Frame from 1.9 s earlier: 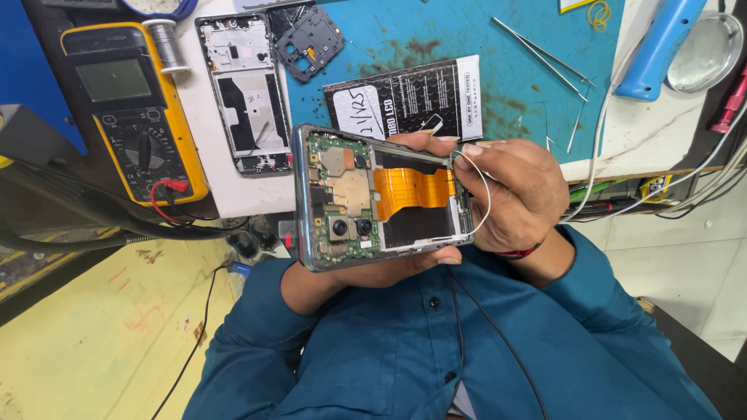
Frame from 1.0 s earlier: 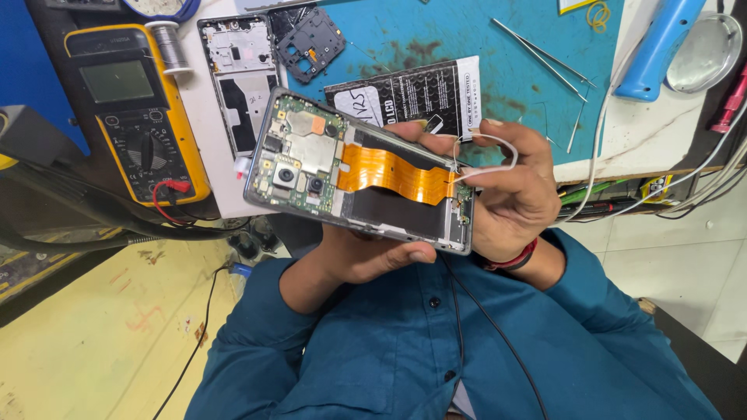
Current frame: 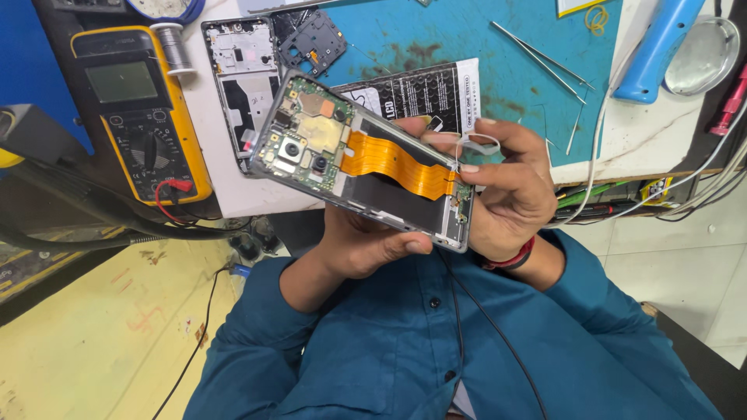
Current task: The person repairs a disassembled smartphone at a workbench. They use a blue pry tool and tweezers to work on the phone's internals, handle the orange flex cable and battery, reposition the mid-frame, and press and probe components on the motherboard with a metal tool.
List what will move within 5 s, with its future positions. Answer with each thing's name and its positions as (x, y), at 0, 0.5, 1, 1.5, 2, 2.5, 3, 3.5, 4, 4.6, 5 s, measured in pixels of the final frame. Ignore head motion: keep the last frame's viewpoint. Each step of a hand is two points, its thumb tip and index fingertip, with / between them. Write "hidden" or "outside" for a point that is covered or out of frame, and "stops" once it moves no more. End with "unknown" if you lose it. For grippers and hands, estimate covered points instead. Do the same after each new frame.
opened smartphone with orange flex cable: (366, 163) (364, 155) (385, 152) (405, 124) (415, 119) (421, 120) (419, 121) stops
metal tweezers: (540, 60) (540, 60) (540, 60) (540, 60) (543, 51) (578, 93) (556, 138) (529, 157) (531, 142) (483, 199) (492, 172)
left hand: (426, 245)/(408, 130) (412, 230)/(406, 122) (418, 231)/(421, 117) (395, 160)/(400, 138) (395, 183)/(396, 166) (419, 139)/(409, 111) (420, 141)/(415, 131) (422, 146)/(418, 135) (421, 142)/(417, 127) (416, 132)/(417, 129) (413, 128)/(418, 126)
right hand: (443, 185)/(468, 171) (487, 166)/(485, 144) (464, 168)/(447, 158) (474, 128)/(476, 115) (560, 65)/(568, 63) (532, 79)/(546, 60) (501, 145)/(520, 120) (471, 159)/(483, 137) (480, 144)/(493, 132) (455, 161)/(463, 169) (456, 161)/(475, 147)

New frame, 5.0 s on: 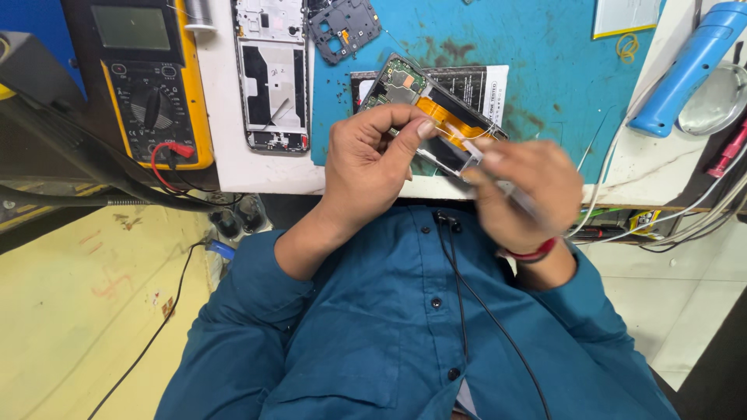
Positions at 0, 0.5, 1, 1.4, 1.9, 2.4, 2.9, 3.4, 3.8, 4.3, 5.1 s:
metal tweezers: (504, 182) (540, 132) (542, 126) (518, 68) (512, 57) (509, 49) (506, 39) stops
left hand: (427, 126)/(431, 125) (424, 129)/(426, 126) (426, 133)/(427, 123) (393, 117)/(391, 95) (404, 113)/(396, 89) (399, 114)/(395, 84) (399, 114)/(398, 78) (395, 119)/(399, 81) stops
right hand: (464, 165)/(487, 155) (488, 137)/(492, 121) (491, 128)/(497, 118) (465, 74)/(472, 67) (455, 68)/(462, 60) (449, 64)/(458, 58) (448, 58)/(454, 54) stops

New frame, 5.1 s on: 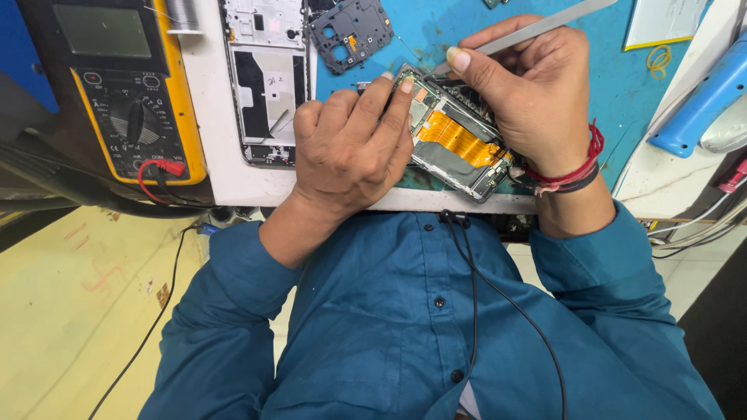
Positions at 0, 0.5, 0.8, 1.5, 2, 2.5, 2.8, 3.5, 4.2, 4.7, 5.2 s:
opened smartphone with orange flex cable: (441, 133) (442, 133) (442, 133) (443, 133) (443, 133) (443, 132) (444, 131) (444, 130) (443, 129) (445, 130) (457, 140)
metal tweezers: (522, 35) (524, 35) (524, 35) (525, 36) (524, 36) (527, 37) (526, 36) (524, 37) (522, 34) (575, 84) (528, 140)
left hand: (398, 120)/(404, 80) (400, 118)/(404, 77) (401, 119)/(405, 78) (403, 119)/(406, 79) (398, 118)/(404, 77) (399, 119)/(406, 76) (399, 119)/(406, 76) (400, 116)/(406, 76) (399, 117)/(406, 74) (414, 114)/(403, 65) (425, 178)/(415, 59)
right hand: (457, 56)/(464, 50) (459, 55)/(465, 49) (459, 55)/(466, 49) (461, 57)/(468, 57) (457, 58)/(467, 52) (464, 58)/(471, 52) (458, 55)/(466, 48) (459, 51)/(466, 45) (461, 48)/(468, 42) (511, 78)/(532, 56) (483, 128)/(497, 115)

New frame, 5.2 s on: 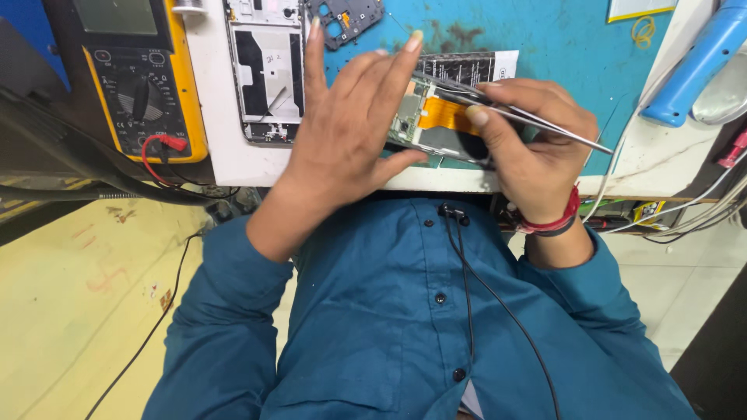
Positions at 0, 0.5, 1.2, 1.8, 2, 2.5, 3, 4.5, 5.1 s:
metal tweezers: (522, 118) (496, 105) (504, 104) (502, 103) (501, 103) (500, 102) (510, 100) (507, 110) (508, 111)
left hand: (424, 166)/(409, 41) (428, 164)/(389, 90) (433, 166)/(399, 95) (435, 168)/(402, 104) (435, 167)/(403, 104) (429, 164)/(402, 99) (426, 160)/(402, 97) (426, 165)/(410, 98) (420, 165)/(394, 93)
right hand: (478, 110)/(490, 95) (451, 105)/(459, 94) (455, 103)/(464, 96) (455, 104)/(462, 96) (455, 104)/(462, 96) (454, 101)/(462, 96) (463, 99)/(471, 94) stops

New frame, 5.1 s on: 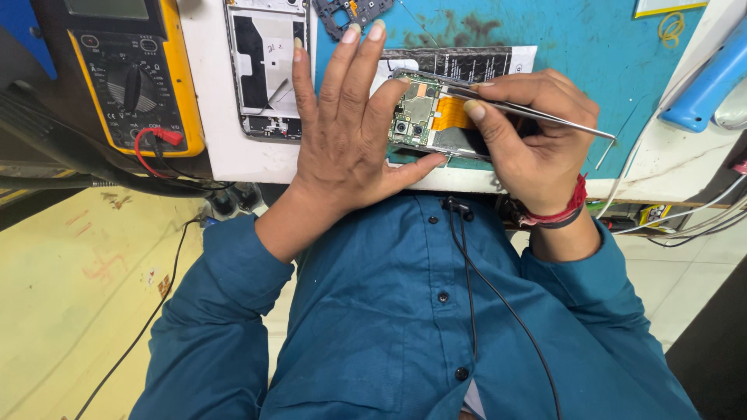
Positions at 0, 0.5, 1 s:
metal tweezers: (519, 110) (503, 127) (510, 125)
left hand: (424, 161)/(400, 86) (427, 167)/(410, 95) (426, 169)/(413, 97)

